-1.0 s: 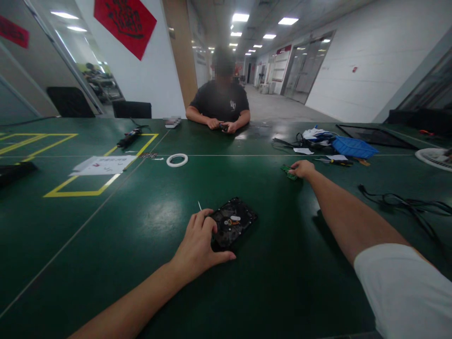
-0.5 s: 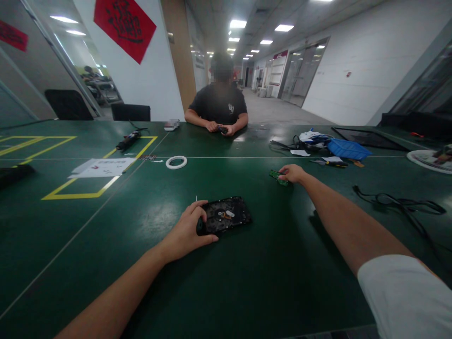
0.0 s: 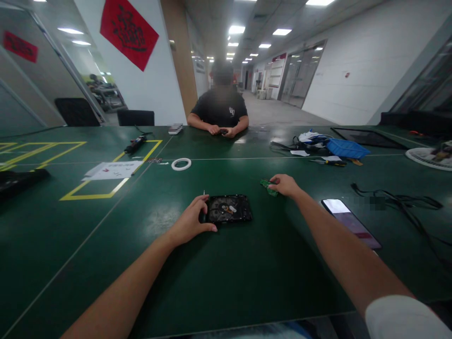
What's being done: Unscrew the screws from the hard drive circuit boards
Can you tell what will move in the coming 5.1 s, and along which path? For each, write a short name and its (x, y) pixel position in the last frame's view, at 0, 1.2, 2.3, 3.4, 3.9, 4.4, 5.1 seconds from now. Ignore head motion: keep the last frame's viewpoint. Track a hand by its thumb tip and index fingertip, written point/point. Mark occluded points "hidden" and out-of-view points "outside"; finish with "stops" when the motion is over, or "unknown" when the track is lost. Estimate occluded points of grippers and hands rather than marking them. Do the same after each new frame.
black hard drive: (227, 209) (225, 204) (231, 197) (233, 196) (232, 197) (233, 198) (237, 198)
green circuit board: (270, 186) (275, 187) (240, 200) (241, 202) (241, 203) (238, 206) (246, 204)
dark-handled screwdriver: (204, 196) (195, 197) (216, 197) (218, 197) (220, 198) (218, 199) (221, 202)
left hand: (217, 227)/(206, 214) (207, 210)/(205, 199) (224, 210)/(231, 200) (225, 211)/(233, 201) (224, 212)/(232, 204) (225, 211)/(230, 207) (227, 211)/(232, 195)
right hand: (270, 186)/(271, 182) (277, 189)/(279, 178) (243, 201)/(248, 191) (246, 201)/(248, 192) (245, 202)/(249, 193) (247, 198)/(251, 191) (228, 220)/(225, 205)

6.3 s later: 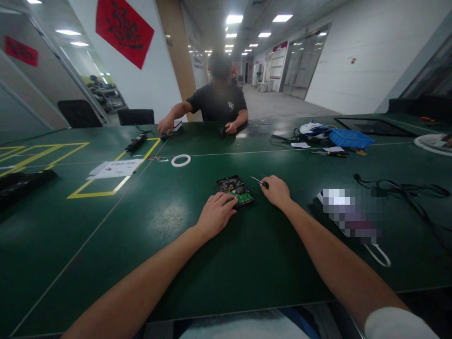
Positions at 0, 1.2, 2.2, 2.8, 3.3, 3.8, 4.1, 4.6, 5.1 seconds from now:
dark-handled screwdriver: (262, 183) (254, 191) (253, 192) (257, 186) (283, 173) (279, 186) (277, 186) (258, 188) (249, 197)
right hand: (263, 185)/(262, 184) (250, 196)/(249, 194) (248, 196)/(248, 197) (252, 191)/(252, 187) (278, 178)/(279, 178) (277, 195)/(278, 194) (276, 196)/(275, 194) (253, 192)/(253, 193) (249, 198)/(248, 198)

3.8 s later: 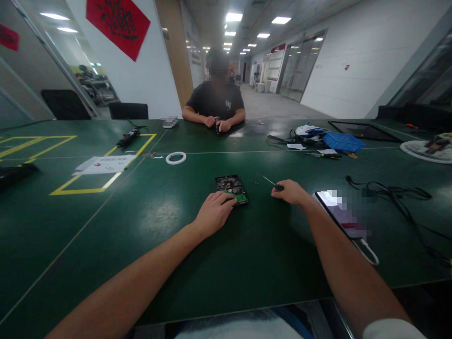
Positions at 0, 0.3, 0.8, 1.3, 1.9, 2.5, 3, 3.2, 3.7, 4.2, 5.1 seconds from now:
dark-handled screwdriver: (275, 186) (274, 186) (255, 187) (245, 196) (246, 195) (249, 196) (255, 186) (259, 181) (268, 182) (264, 178) (255, 183)
right hand: (274, 195)/(274, 194) (272, 195)/(271, 194) (250, 191)/(250, 192) (245, 197)/(245, 197) (245, 198)/(246, 197) (249, 199)/(246, 197) (257, 192)/(259, 183) (259, 183)/(263, 178) (262, 178)/(263, 162) (260, 179)/(271, 159) (253, 184)/(258, 163)

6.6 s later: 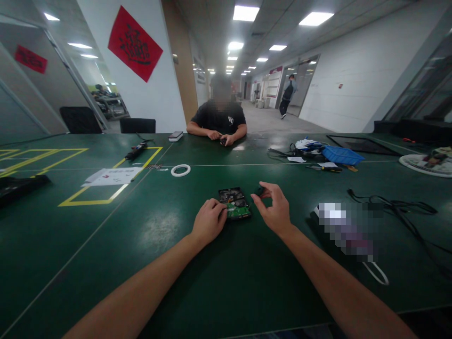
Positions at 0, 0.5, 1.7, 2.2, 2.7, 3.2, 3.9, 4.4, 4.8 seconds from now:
left hand: (226, 211)/(228, 208) (226, 211)/(228, 208) (225, 210)/(227, 209) (225, 210)/(227, 209) (225, 211)/(227, 209) (226, 211)/(227, 209) (218, 207)/(220, 201) (220, 209)/(226, 207) (220, 211)/(227, 208)

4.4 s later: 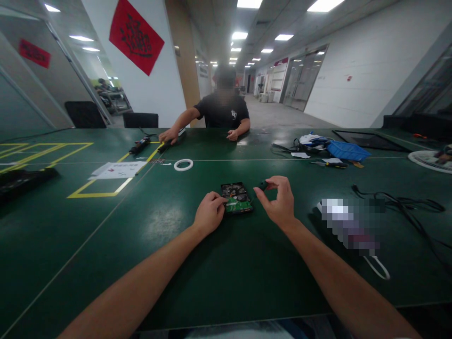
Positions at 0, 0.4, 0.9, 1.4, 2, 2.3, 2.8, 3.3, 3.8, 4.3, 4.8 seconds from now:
left hand: (222, 203)/(228, 201) (222, 204)/(229, 202) (222, 206)/(230, 203) (221, 206)/(230, 201) (238, 218)/(240, 204) (236, 214)/(238, 204) stops
right hand: (258, 189)/(266, 181) (262, 187)/(265, 181) (263, 186)/(266, 179) (261, 188)/(265, 181) (262, 188)/(266, 180) (262, 188)/(265, 180) (262, 188)/(264, 179) (260, 188)/(265, 179) (261, 187)/(262, 178) (257, 188)/(265, 178) (255, 188)/(258, 190)

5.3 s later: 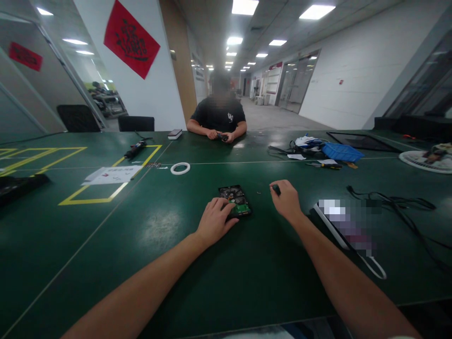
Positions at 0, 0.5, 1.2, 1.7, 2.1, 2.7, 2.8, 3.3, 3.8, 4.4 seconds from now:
black hard drive: (234, 201) (231, 198) (228, 199) (231, 208) (231, 210) (236, 217) (237, 216) (240, 220) (243, 225) (243, 225)
green circuit board: (238, 209) (227, 204) (218, 202) (220, 206) (221, 206) (228, 206) (228, 205) (232, 208) stops
dark-handled screwdriver: (276, 190) (267, 197) (269, 197) (266, 196) (267, 197) (267, 197) (267, 196) (268, 199) (256, 207) (255, 207)
left hand: (236, 218)/(236, 205) (220, 207)/(227, 201) (221, 214)/(219, 198) (224, 221)/(222, 202) (223, 223)/(224, 204) (222, 221)/(230, 207) (222, 222)/(229, 206) (228, 228)/(234, 209) stops
right hand: (271, 187)/(270, 185) (262, 195)/(261, 194) (264, 195)/(264, 195) (263, 195)/(264, 195) (264, 197)/(266, 196) (263, 197)/(266, 196) (264, 196)/(265, 196) (264, 199)/(266, 200) (247, 211)/(247, 212) (246, 211)/(246, 210)

